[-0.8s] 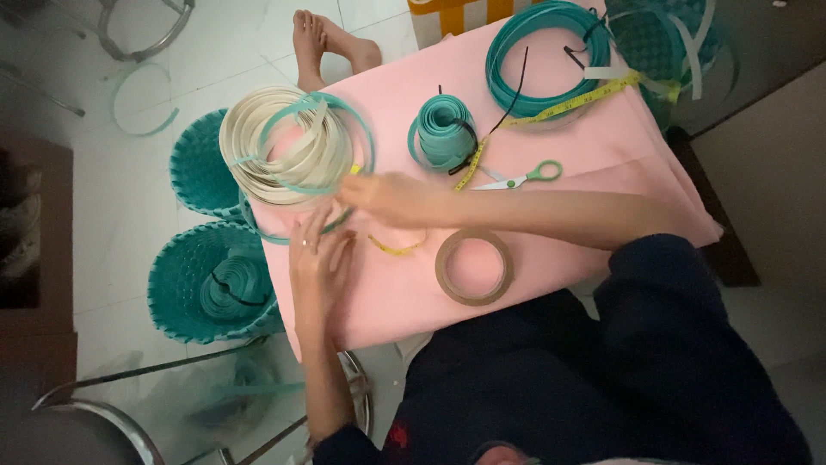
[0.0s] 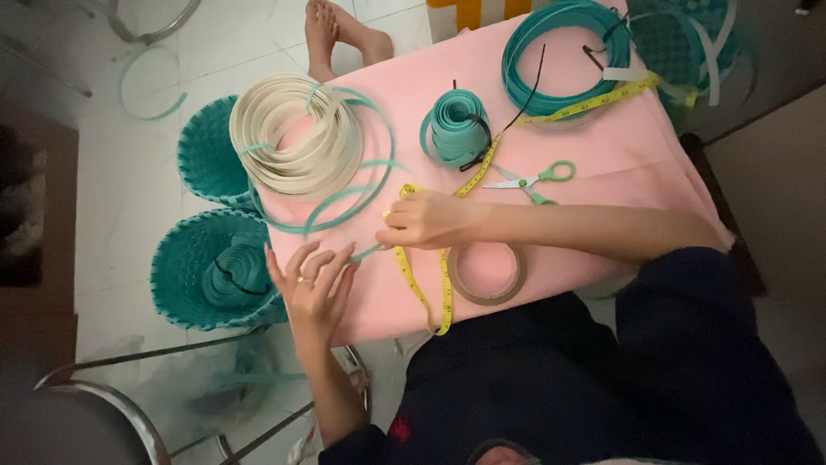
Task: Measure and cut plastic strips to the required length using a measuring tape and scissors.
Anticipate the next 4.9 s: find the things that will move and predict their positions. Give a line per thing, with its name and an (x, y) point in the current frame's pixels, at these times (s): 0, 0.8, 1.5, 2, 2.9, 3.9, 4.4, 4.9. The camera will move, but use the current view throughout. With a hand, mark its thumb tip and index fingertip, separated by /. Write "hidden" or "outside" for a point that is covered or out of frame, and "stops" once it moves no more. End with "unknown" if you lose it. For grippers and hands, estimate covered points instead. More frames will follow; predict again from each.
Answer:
loose teal plastic strip: (355, 204) (336, 224) stops
small light teal strip coil: (458, 127) (458, 127) (458, 127) (450, 126) (436, 121) stops
left hand: (350, 263)/(347, 245) (286, 264)/(258, 233) (343, 249)/(320, 216) (425, 168)/(424, 147) (431, 173)/(428, 152) (434, 164)/(434, 159) (434, 167)/(435, 159) (432, 157)/(411, 148)
right hand: (389, 245)/(382, 235) (376, 187)/(388, 165) (419, 193)/(408, 181) (460, 155)/(476, 137) (472, 147)/(465, 132) (465, 155)/(461, 143) (463, 157)/(460, 141) (474, 146)/(492, 122)

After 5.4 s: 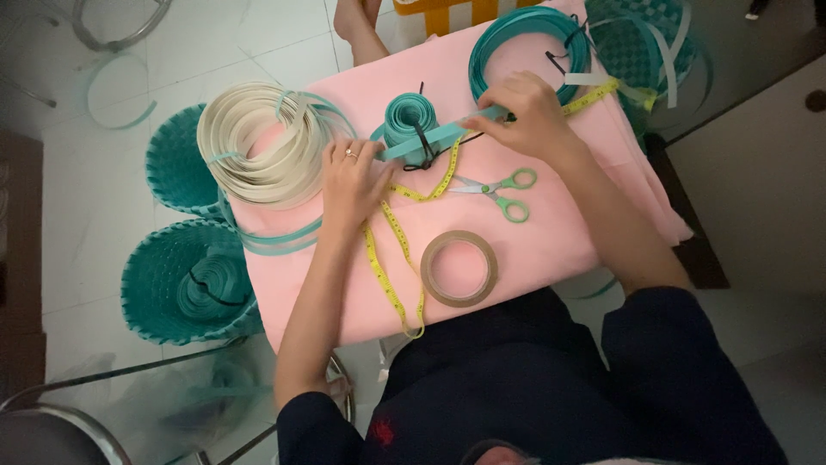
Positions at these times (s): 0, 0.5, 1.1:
left hand: (390, 158)/(380, 151) (365, 157)/(358, 147) (392, 172)/(386, 154)
right hand: (461, 123)/(485, 112) (478, 95)/(498, 96) (441, 151)/(450, 148)

